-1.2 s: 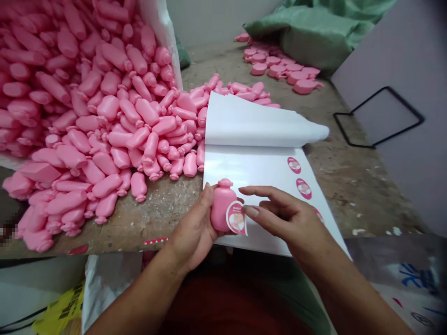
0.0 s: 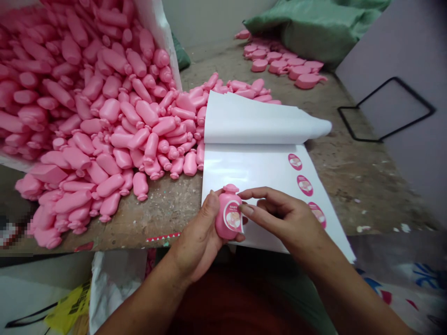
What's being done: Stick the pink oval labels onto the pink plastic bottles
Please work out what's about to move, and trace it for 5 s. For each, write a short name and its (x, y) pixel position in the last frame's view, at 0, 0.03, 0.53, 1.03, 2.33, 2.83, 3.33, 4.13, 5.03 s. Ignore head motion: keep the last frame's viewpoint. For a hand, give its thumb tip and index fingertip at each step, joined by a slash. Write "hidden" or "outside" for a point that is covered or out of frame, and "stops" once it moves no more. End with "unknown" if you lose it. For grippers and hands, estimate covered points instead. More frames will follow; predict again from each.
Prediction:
pink plastic bottle: (228, 212) (228, 212) (229, 213) (229, 210) (196, 242) hidden hidden hidden hidden
pink oval label: (233, 216) (233, 216) (234, 215) (234, 218) (193, 245) hidden hidden hidden hidden
pink plastic bottle: (140, 185) (140, 185) (140, 185) (140, 185) (140, 185) (135, 188) (176, 187) (255, 188) (255, 189)
small black tweezers: hidden hidden hidden (250, 201) (266, 198) (288, 208) (307, 218) (304, 217) (300, 216)
left hand: (216, 188)/(238, 192) (217, 188)/(238, 192) (227, 197)/(238, 192) (238, 207)/(239, 189) (199, 245)/(206, 226) (135, 195)/(146, 184) (178, 173)/(171, 176) (278, 183)/(255, 171) (279, 184)/(254, 171)
right hand: (238, 205)/(236, 200) (239, 205)/(236, 200) (237, 203)/(236, 199) (237, 201)/(236, 198) (249, 198)/(250, 197) unknown

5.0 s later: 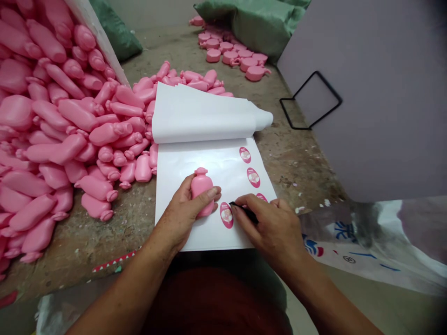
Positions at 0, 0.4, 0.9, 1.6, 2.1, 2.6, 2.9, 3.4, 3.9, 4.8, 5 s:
pink plastic bottle: (203, 193) (201, 193) (201, 193) (201, 192) (202, 194) (202, 195) (201, 194) (201, 194) (204, 202) (205, 215) (206, 215)
pink oval label: (226, 215) (226, 215) (226, 215) (226, 215) (226, 215) (226, 215) (226, 215) (226, 214) (227, 219) (212, 216) (212, 217)
left hand: (221, 186)/(205, 171) (217, 184)/(204, 174) (217, 185)/(205, 175) (216, 184)/(204, 174) (216, 186)/(205, 174) (216, 186)/(205, 173) (215, 186)/(205, 174) (214, 186)/(204, 173) (210, 184)/(211, 176) (181, 184)/(211, 185) (184, 183)/(211, 184)
right hand: (235, 204)/(236, 210) (236, 204)/(235, 206) (234, 202)/(234, 207) (240, 208)/(239, 210) (237, 209)/(238, 212) (236, 208)/(237, 210) (233, 207)/(237, 210) (231, 208)/(242, 216) (234, 210)/(234, 206) (218, 210)/(214, 199) (218, 208)/(215, 200)

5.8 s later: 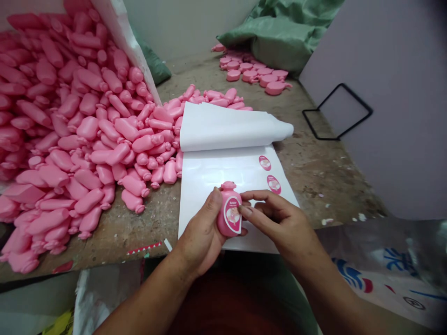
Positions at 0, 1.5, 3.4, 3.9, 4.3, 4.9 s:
pink plastic bottle: (228, 210) (227, 224) hidden hidden hidden hidden
pink oval label: (233, 215) (227, 229) hidden hidden hidden hidden
pink plastic bottle: (133, 185) (133, 185) (164, 190) (236, 194) (244, 188) (243, 189)
small black tweezers: hidden (249, 200) (289, 223) (292, 218) (288, 219) (286, 217)
left hand: (216, 186)/(234, 186) (253, 256)/(237, 203) (185, 199)/(176, 191) (253, 198)/(243, 195) (257, 184)/(251, 183) (252, 185)/(249, 183)
right hand: (239, 206)/(236, 200) (232, 205)/(232, 196) (280, 215)/(265, 208) (279, 212)/(273, 210) (279, 210)/(275, 215) (276, 209)/(274, 214)

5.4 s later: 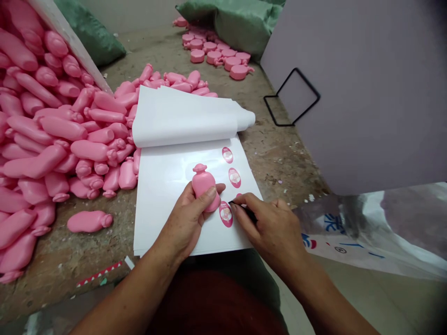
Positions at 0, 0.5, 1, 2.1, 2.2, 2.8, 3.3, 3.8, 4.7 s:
pink plastic bottle: (205, 189) (203, 188) (201, 189) (223, 228) (223, 228) (221, 227) (221, 225) (221, 222) (218, 216)
pink oval label: (226, 214) (226, 214) (227, 217) (226, 226) (226, 226) (225, 225) (223, 224) (224, 224) (218, 219)
small black tweezers: (244, 210) (249, 211) (252, 214) hidden hidden hidden hidden hidden (257, 197)
left hand: (216, 184)/(212, 181) (209, 182)/(209, 180) (206, 181)/(209, 178) (197, 186)/(229, 188) (198, 186)/(229, 189) (203, 188)/(227, 189) (206, 188)/(227, 188) (220, 199)/(229, 186) (241, 230)/(222, 188)
right hand: (234, 203)/(236, 209) (239, 204)/(237, 207) (229, 203)/(242, 216) (234, 205)/(226, 197) (235, 205)/(226, 195) (232, 202)/(224, 195) (230, 203)/(223, 194) (230, 202)/(224, 194) (237, 193)/(229, 182)

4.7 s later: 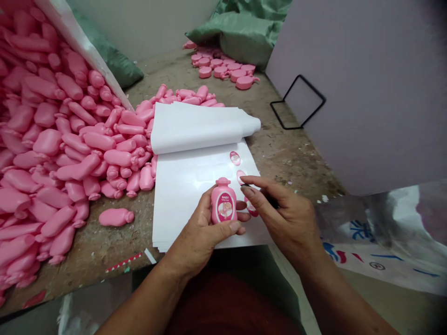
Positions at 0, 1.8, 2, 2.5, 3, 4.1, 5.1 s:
pink plastic bottle: (115, 217) (102, 231) (117, 219) (231, 188) (234, 189) (232, 189) (224, 185)
small black tweezers: (262, 194) (251, 197) (273, 199) (274, 202) (272, 202) (268, 199) (273, 198)
left hand: (246, 220)/(230, 186) (96, 245)/(111, 220) (118, 219)/(127, 204) (249, 184)/(238, 178) (249, 185)/(243, 177) (250, 183)/(242, 177) (236, 177)/(232, 174)
right hand: (243, 190)/(236, 181) (257, 201)/(253, 204) (274, 201)/(265, 201) (263, 196)/(261, 198) (263, 193)/(260, 202) (260, 193)/(257, 197) (256, 193)/(269, 203)

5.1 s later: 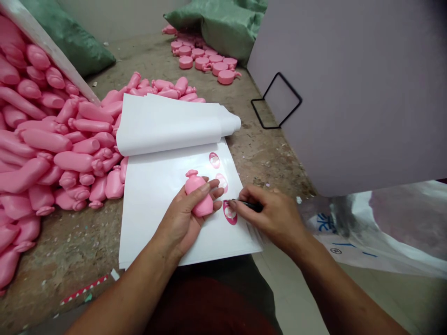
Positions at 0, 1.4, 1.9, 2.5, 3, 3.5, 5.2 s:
pink plastic bottle: (198, 194) (194, 235) (196, 234) (197, 228) (196, 233) (200, 241) hidden
pink oval label: (230, 212) (205, 238) (205, 238) (208, 234) (199, 234) (204, 245) hidden
small black tweezers: (250, 205) hidden hidden hidden hidden (227, 226) (239, 196)
left hand: (212, 184)/(208, 180) (179, 206)/(207, 201) (184, 206)/(211, 203) (215, 235)/(211, 202) (224, 269)/(205, 206) (225, 288)/(210, 212) unknown
right hand: (234, 200)/(246, 209) (206, 223)/(204, 211) (207, 222)/(203, 210) (203, 218)/(204, 210) (218, 209)/(215, 201) (201, 227)/(211, 226) (233, 193)/(223, 191)

